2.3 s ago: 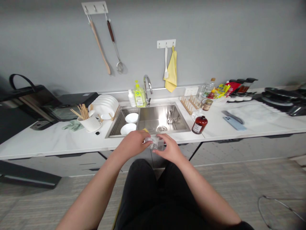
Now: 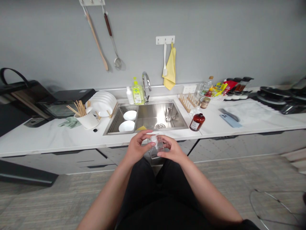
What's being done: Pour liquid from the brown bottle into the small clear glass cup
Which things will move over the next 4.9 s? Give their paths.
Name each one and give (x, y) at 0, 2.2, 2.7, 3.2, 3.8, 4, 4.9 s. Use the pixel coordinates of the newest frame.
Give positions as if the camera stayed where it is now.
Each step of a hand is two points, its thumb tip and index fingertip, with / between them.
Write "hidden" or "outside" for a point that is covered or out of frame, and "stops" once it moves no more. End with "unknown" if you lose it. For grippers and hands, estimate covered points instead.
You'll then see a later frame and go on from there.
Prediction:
clear square glass bottle: (157, 146) (80, 134) stops
clear square glass bottle: (194, 112) (194, 112) (197, 111) (219, 124) (164, 147) (158, 148) (158, 145)
white spray cap: hidden hidden hidden (213, 128) (163, 142) (158, 143) (157, 139)
left hand: (156, 143)/(152, 132) (149, 129)/(147, 120) (148, 128)/(145, 121) (148, 128)/(146, 124) (164, 145)/(168, 136) (158, 145)/(162, 137) (160, 144)/(157, 131)
right hand: (155, 154)/(155, 137) (208, 120)/(210, 120) (196, 114)/(200, 109) (219, 129)/(226, 124) (164, 154)/(163, 138) (157, 155)/(158, 138) (156, 154)/(158, 138)

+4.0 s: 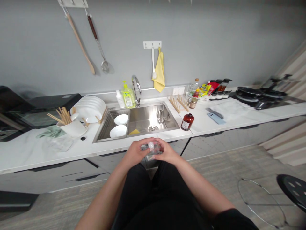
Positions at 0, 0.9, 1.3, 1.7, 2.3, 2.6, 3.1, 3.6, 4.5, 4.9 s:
white spray cap: (151, 146) (150, 143) (149, 145) (150, 145) (151, 144) (151, 143) (152, 145) (149, 138) (146, 138) (145, 138)
left hand: (152, 149)/(155, 140) (154, 147)/(150, 134) (155, 148)/(150, 133) (155, 150)/(150, 134) (155, 147)/(152, 134) (154, 148)/(151, 131) (156, 151)/(152, 132) (152, 141)/(148, 130) (150, 140)/(144, 130) (149, 141)/(144, 132)

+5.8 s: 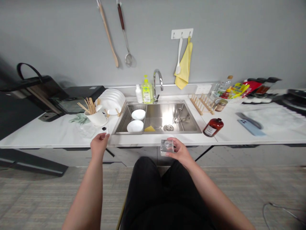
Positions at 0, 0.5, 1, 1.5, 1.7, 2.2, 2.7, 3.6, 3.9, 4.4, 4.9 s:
clear square glass bottle: (167, 147) (170, 145) (168, 146) (167, 147) (167, 146) (155, 137) (149, 129) (157, 106) (158, 108) stops
brown bottle with white label: (213, 127) (213, 127) (213, 127) (213, 127) (213, 127) (213, 127) (210, 124) (168, 111) (168, 113) stops
left hand: (109, 135)/(106, 135) (108, 131)/(106, 133) (117, 133)/(114, 131) (169, 156)/(164, 137) (170, 154)/(164, 139) (160, 144)/(152, 133) (153, 134)/(146, 125) (159, 110)/(155, 104) (159, 112)/(156, 106) stops
right hand: (165, 154)/(168, 140) (168, 152)/(170, 139) (166, 153)/(169, 140) (167, 155)/(168, 140) (166, 155)/(168, 137) (208, 131)/(227, 125) (203, 127)/(211, 121) (166, 116)/(166, 108) (166, 117)/(166, 110) (166, 120)/(164, 112) (166, 120)/(164, 113)

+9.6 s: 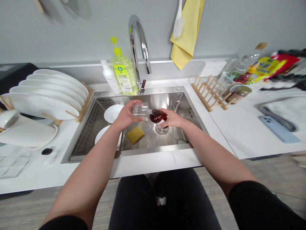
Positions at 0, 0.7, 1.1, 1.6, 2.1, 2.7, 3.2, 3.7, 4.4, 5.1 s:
left hand: (145, 121)/(141, 103) (145, 121)/(141, 103) (145, 121)/(141, 103) (145, 121)/(141, 101) (145, 120)/(141, 99) (146, 120)/(142, 99) (146, 120)/(142, 99) (147, 120)/(143, 98) (147, 119)/(144, 97) (147, 118)/(145, 95)

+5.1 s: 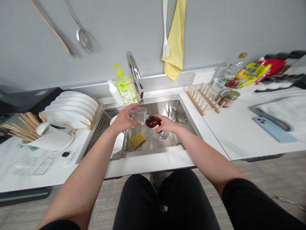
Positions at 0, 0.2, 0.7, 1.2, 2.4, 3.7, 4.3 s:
clear square glass bottle: (139, 115) (139, 115) (140, 113) (140, 112) (145, 107) (150, 105) (151, 104)
left hand: (142, 124)/(141, 105) (143, 124)/(141, 105) (143, 123)/(142, 103) (144, 122)/(143, 102) (146, 118)/(149, 96) (148, 115)/(155, 94) (148, 115)/(156, 94)

